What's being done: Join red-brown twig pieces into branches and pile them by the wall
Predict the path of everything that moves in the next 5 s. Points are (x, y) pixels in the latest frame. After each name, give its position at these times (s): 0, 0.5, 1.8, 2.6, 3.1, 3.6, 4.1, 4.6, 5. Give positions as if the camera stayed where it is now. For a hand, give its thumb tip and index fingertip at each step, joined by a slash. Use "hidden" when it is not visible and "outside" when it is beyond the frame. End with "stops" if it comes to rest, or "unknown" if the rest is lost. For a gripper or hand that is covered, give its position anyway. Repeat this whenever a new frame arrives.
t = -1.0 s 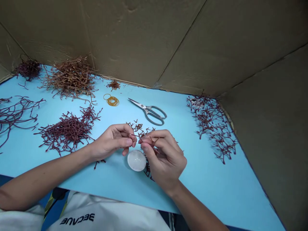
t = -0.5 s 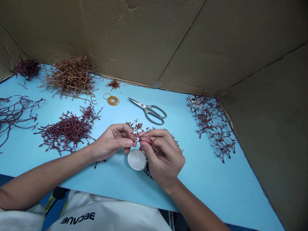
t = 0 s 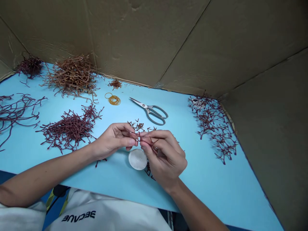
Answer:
thin red-brown twig stem: (143, 139) (143, 140) (140, 139) (140, 139) (140, 139) (143, 135) (143, 134) (154, 120) (141, 132)
left hand: (139, 143)/(135, 137) (139, 145)/(136, 137) (138, 142)/(133, 137) (138, 145)/(135, 137) (137, 145)/(135, 138) (134, 142)/(138, 125) (129, 126)/(127, 134) (126, 122)/(125, 127) (131, 129)/(130, 132)
right hand: (142, 140)/(143, 146) (141, 142)/(141, 146) (141, 138)/(140, 141) (140, 139)/(140, 141) (139, 139)/(139, 140) (148, 135)/(147, 136) (149, 135)/(147, 135) (162, 127)/(154, 123) (142, 134)/(141, 134)

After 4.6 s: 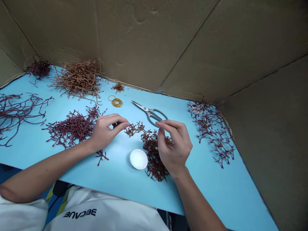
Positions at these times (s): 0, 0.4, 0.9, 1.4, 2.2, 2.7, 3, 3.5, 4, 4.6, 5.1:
thin red-brown twig stem: (155, 122) (143, 134) (144, 133) (149, 128) (143, 137) (154, 128) (156, 128) (153, 128) (152, 127) stops
left hand: (129, 123)/(128, 128) (134, 130)/(133, 133) (132, 128)/(134, 128) (126, 131)/(126, 133) (138, 136)/(136, 135) (130, 131)/(130, 133) (121, 125)/(121, 126) (119, 124)/(119, 124) (128, 133)/(131, 132) (129, 133)/(137, 129) (132, 133)/(137, 132)
right hand: (162, 129)/(155, 125) (144, 135)/(143, 135) (144, 135)/(145, 139) (150, 130)/(148, 132) (145, 139)/(144, 141) (155, 133)/(156, 137) (159, 130)/(157, 136) (155, 131)/(154, 136) (155, 131)/(154, 134) stops

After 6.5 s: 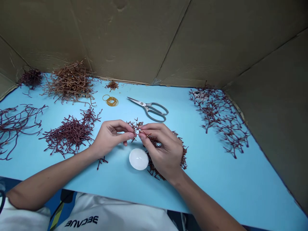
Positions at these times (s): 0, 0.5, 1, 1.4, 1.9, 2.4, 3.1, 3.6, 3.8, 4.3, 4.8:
thin red-brown twig stem: (140, 132) (136, 133) (136, 134) (135, 134) (134, 136) (134, 138) (135, 137) (143, 129) (144, 130) (136, 136) (133, 140)
left hand: (137, 136)/(133, 132) (136, 136)/(132, 132) (136, 137)/(132, 134) (134, 136)/(131, 133) (134, 141)/(129, 132) (133, 141)/(126, 124) (136, 142)/(131, 119) (128, 136)/(135, 133) (131, 137)/(133, 134) (130, 134)/(130, 134) (134, 136)/(132, 132)
right hand: (141, 132)/(139, 133) (139, 133)/(137, 135) (137, 135)/(135, 136) (139, 134)/(136, 136) (137, 137)/(134, 138) (137, 138)/(133, 139) (137, 133)/(135, 134) (147, 130)/(146, 131) (146, 132)/(146, 132) (140, 135)/(141, 137) (136, 140)/(137, 141)

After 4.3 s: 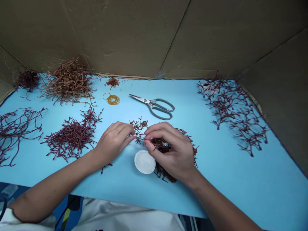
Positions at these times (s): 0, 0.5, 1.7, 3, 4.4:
thin red-brown twig stem: (141, 139) (138, 144) (140, 146) (136, 150) (169, 164)
small forked twig tip: (135, 136) (137, 137) (139, 143) (136, 148) (171, 162)
left hand: (134, 136)/(134, 135) (139, 138)/(137, 134) (140, 144)/(139, 141) (137, 152)/(132, 135) (167, 164)/(157, 122)
right hand: (145, 138)/(147, 140) (142, 143)/(142, 145) (141, 146)/(142, 149) (139, 149)/(140, 153) (181, 179)/(183, 178)

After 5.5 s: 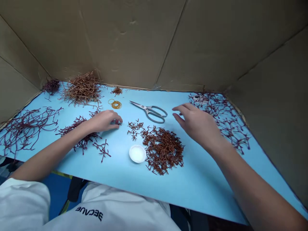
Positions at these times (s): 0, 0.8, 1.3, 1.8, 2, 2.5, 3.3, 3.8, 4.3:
grey-handled scissors: (149, 110) (149, 98) (142, 94) (138, 96) (138, 96) (136, 94) (159, 111) stops
small forked twig tip: (120, 124) (116, 92) (118, 80) (119, 80) (118, 82) (120, 86) (121, 108) (124, 119) (128, 127)
left hand: (119, 126)/(122, 124) (117, 89)/(116, 90) (118, 77)/(116, 80) (119, 79)/(117, 80) (121, 80)/(117, 81) (122, 78)/(121, 79) (122, 107)/(122, 105) (122, 119)/(122, 119) (124, 126)/(129, 129)
right hand: (176, 113)/(173, 111) (148, 101)/(156, 104) (138, 101)/(147, 101) (139, 100)/(145, 99) (138, 99)/(144, 99) (131, 94)/(141, 99) (162, 114)/(166, 114) (162, 117)/(166, 117) (164, 119)/(163, 122)

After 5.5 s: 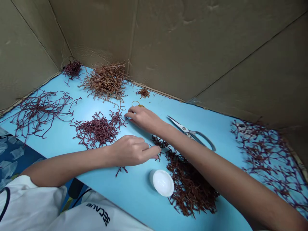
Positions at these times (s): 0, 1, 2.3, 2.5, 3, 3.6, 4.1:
forked dark red twig: (125, 117) (193, 158) (172, 169) (173, 169) (175, 168) (169, 170) (167, 170)
left hand: (155, 155)/(152, 151) (155, 151)/(156, 134) (151, 134)/(146, 120) (143, 126)/(142, 131) (145, 133)/(149, 141) (159, 163)/(161, 164) (159, 160)/(161, 161)
right hand: (131, 117)/(127, 117) (200, 163)/(198, 165) (193, 179)/(190, 180) (195, 180)/(191, 180) (197, 181)/(192, 181) (188, 185)/(183, 180) (184, 184)/(178, 178)

